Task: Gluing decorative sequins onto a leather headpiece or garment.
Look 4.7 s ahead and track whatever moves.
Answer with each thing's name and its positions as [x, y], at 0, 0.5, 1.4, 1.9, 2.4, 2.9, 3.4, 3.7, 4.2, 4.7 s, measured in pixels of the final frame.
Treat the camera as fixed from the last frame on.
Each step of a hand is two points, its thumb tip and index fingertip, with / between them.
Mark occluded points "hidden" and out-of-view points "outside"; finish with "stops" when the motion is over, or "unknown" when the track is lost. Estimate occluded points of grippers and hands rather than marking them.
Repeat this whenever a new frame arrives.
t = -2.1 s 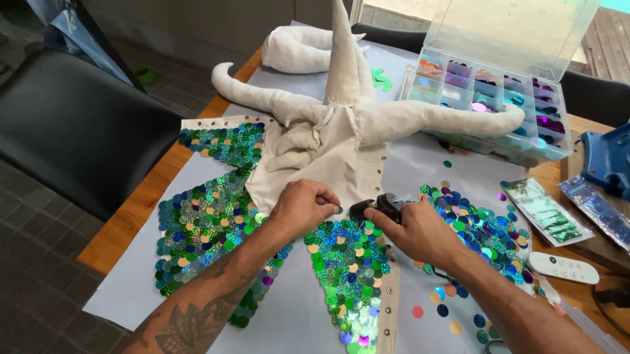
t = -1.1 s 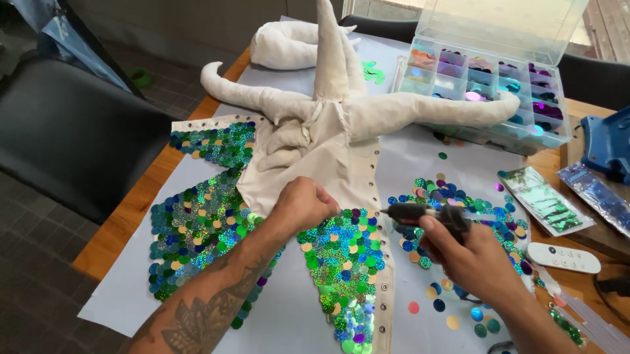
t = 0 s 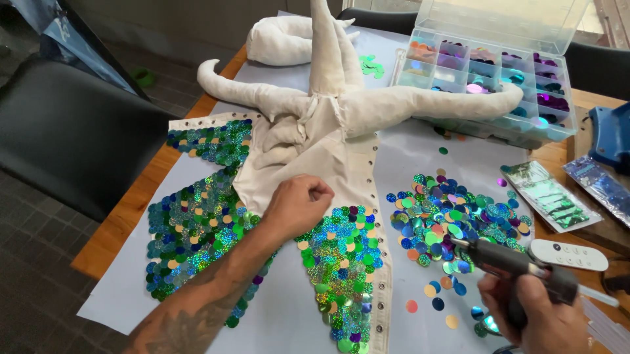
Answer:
black hot glue gun: [520, 268] [555, 283] [573, 280] [566, 287] [560, 281] [563, 282] [530, 265] [420, 228] [368, 206] [364, 205]
dark blue sequin: hidden hidden hidden hidden hidden [393, 197] [387, 189] [334, 201] [325, 212] [322, 208]
left hand: [328, 196]/[328, 196] [314, 223]/[338, 219] [398, 195]/[407, 191] [396, 198]/[414, 188] [394, 194]/[399, 189] [399, 198]/[401, 190] [383, 192]/[391, 186] [331, 203]/[329, 200] [323, 209]/[318, 207] [320, 206]/[318, 204]
right hand: [521, 278]/[500, 266] [556, 286]/[537, 282] [586, 295]/[543, 289] [577, 296]/[542, 280] [571, 291]/[534, 279] [570, 290]/[545, 276] [537, 270]/[515, 270] [408, 231]/[417, 258] [356, 210]/[380, 235] [351, 211]/[380, 232]

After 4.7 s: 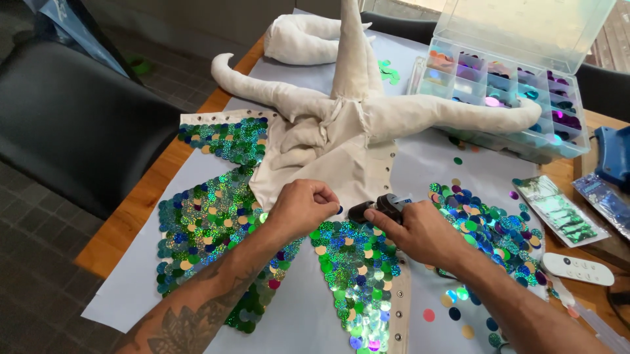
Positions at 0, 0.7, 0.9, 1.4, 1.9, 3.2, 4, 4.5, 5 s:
black hot glue gun: [382, 208] [388, 207] [415, 207] [476, 241] [575, 281] [592, 289] [582, 295] [584, 295] [582, 291]
dark blue sequin: [339, 209] [345, 214] [346, 216] [349, 217] [348, 217] hidden hidden hidden hidden
left hand: [336, 208]/[333, 206] [339, 212]/[336, 209] [340, 215]/[337, 212] [341, 214]/[336, 213] [329, 201]/[337, 201] [436, 220]/[442, 219] [436, 218]/[441, 207] [446, 225]/[454, 211] [454, 219]/[454, 205]
right hand: [370, 215]/[395, 236] [376, 213]/[387, 226] [414, 207]/[415, 237] [481, 237]/[470, 268] [580, 288]/[554, 281] [617, 307]/[564, 295] [600, 307]/[556, 288] [602, 305]/[556, 286] [595, 303]/[546, 285]

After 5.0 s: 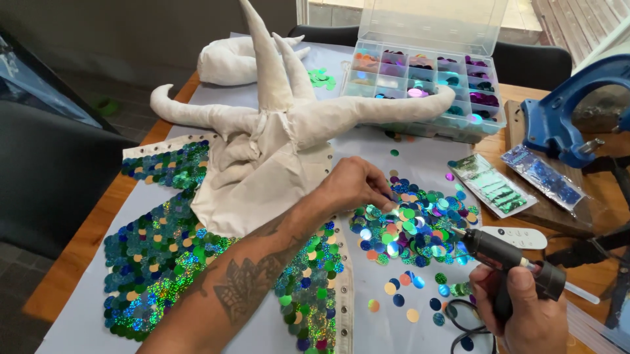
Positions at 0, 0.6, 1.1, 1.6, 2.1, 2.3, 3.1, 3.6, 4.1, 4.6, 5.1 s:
black hot glue gun: [512, 260] [410, 235] [310, 216] [306, 218] [317, 214] [341, 214] [391, 234] [398, 235] [411, 237] [449, 253] [460, 254]
dark blue sequin: [394, 205] [298, 196] [268, 228] [268, 229] [274, 228] stops
left hand: [391, 210]/[391, 196] [298, 199]/[301, 196] [270, 228]/[269, 226] [269, 226]/[267, 224] [274, 225]/[273, 224] [278, 226]/[277, 225] [281, 227]/[277, 224] [283, 229]/[277, 225] [285, 231]/[270, 219] [262, 238]/[258, 223] [249, 246]/[273, 229]
right hand: [520, 269]/[484, 260] [410, 245]/[419, 268] [299, 224]/[332, 245] [294, 228]/[337, 244] [307, 225]/[331, 241] [338, 215]/[348, 246] [386, 232]/[391, 264] [394, 235]/[394, 266] [406, 236]/[408, 266] [450, 252]/[445, 269] [461, 253]/[454, 268]

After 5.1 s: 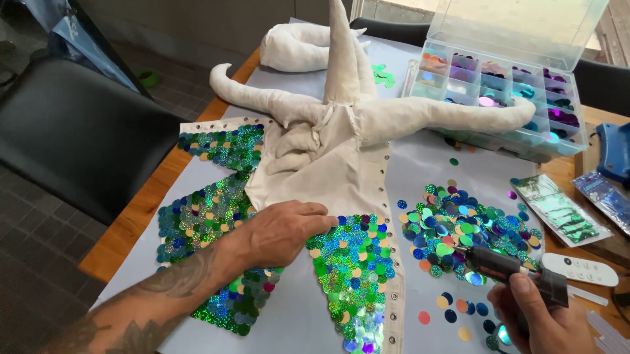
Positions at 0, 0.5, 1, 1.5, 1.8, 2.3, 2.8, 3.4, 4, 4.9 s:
black hot glue gun: [516, 273] [528, 272] [601, 270] [604, 280] [607, 283] [596, 289] [587, 283] [574, 280] [528, 265] [357, 214]
iridescent teal sequin: hidden hidden hidden hidden hidden hidden [445, 231] [435, 221] [424, 220] [317, 217]
left hand: [306, 234]/[333, 221] [309, 214]/[320, 200] [381, 201]/[382, 211] [422, 234]/[433, 219] [434, 214]/[442, 207] [424, 247]/[431, 233] [448, 234]/[442, 222] [435, 216]/[431, 216] [418, 216]/[419, 221] [313, 216]/[310, 213]
right hand: [519, 272]/[505, 287] [535, 274]/[519, 286] [615, 274]/[585, 270] [613, 288]/[578, 285] [614, 292]/[580, 285] [599, 294]/[563, 295] [590, 292]/[551, 290] [577, 287]/[544, 294] [532, 268]/[505, 285] [345, 218]/[376, 243]

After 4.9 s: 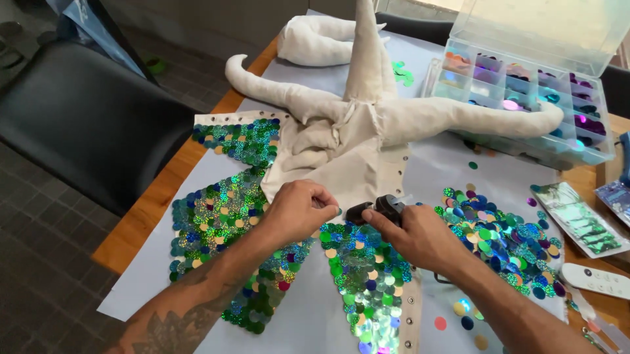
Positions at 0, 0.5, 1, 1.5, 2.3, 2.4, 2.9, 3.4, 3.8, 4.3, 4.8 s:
black hot glue gun: [380, 210] [377, 209] [380, 211] [452, 227] [517, 265] [521, 267] [575, 286] [580, 289] [582, 291] [593, 294] [594, 294]
left hand: [334, 209]/[331, 207] [333, 210]/[333, 207] [334, 212]/[333, 209] [339, 216]/[335, 216] [340, 212]/[334, 212] [341, 213]/[334, 212] [324, 210]/[336, 216] [322, 217]/[342, 205] [326, 229]/[341, 222] [325, 226]/[346, 219] [462, 229]/[460, 224]
right hand: [368, 214]/[397, 241] [362, 217]/[403, 241] [365, 222]/[401, 242] [439, 225]/[450, 264] [520, 267]/[511, 288] [524, 272]/[515, 289] [576, 292]/[551, 288] [580, 294]/[558, 290] [590, 298]/[563, 292] [600, 294]/[569, 293] [606, 300]/[571, 292]

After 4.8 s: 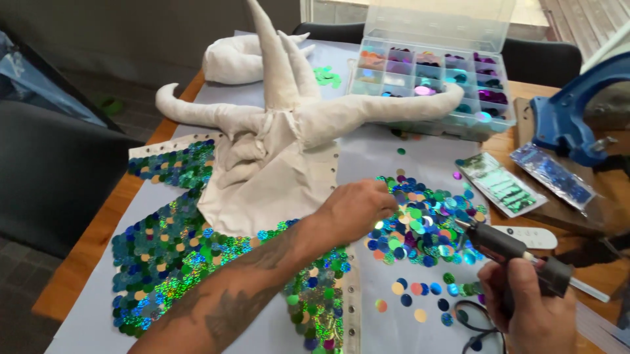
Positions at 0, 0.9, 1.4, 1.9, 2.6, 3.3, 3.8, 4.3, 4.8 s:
black hot glue gun: [516, 256] [503, 255] [499, 250] [410, 247] [304, 214] [299, 222] [365, 222] [417, 238] [485, 252]
dark green sequin: hidden hidden [406, 220] [294, 214] [266, 228] stops
left hand: [393, 216]/[392, 213] [401, 212]/[406, 201] [397, 222]/[398, 214] [292, 212]/[294, 208] [264, 228]/[265, 224] [265, 228]/[267, 223] [272, 229]/[271, 228] [271, 225]/[266, 227] [254, 216]/[254, 214]
right hand: [523, 260]/[499, 257] [507, 263]/[483, 272] [504, 256]/[478, 270] [406, 248]/[415, 270] [290, 221]/[316, 236] [284, 235]/[323, 244] [353, 225]/[372, 244] [411, 239]/[422, 263] [486, 257]/[472, 256]

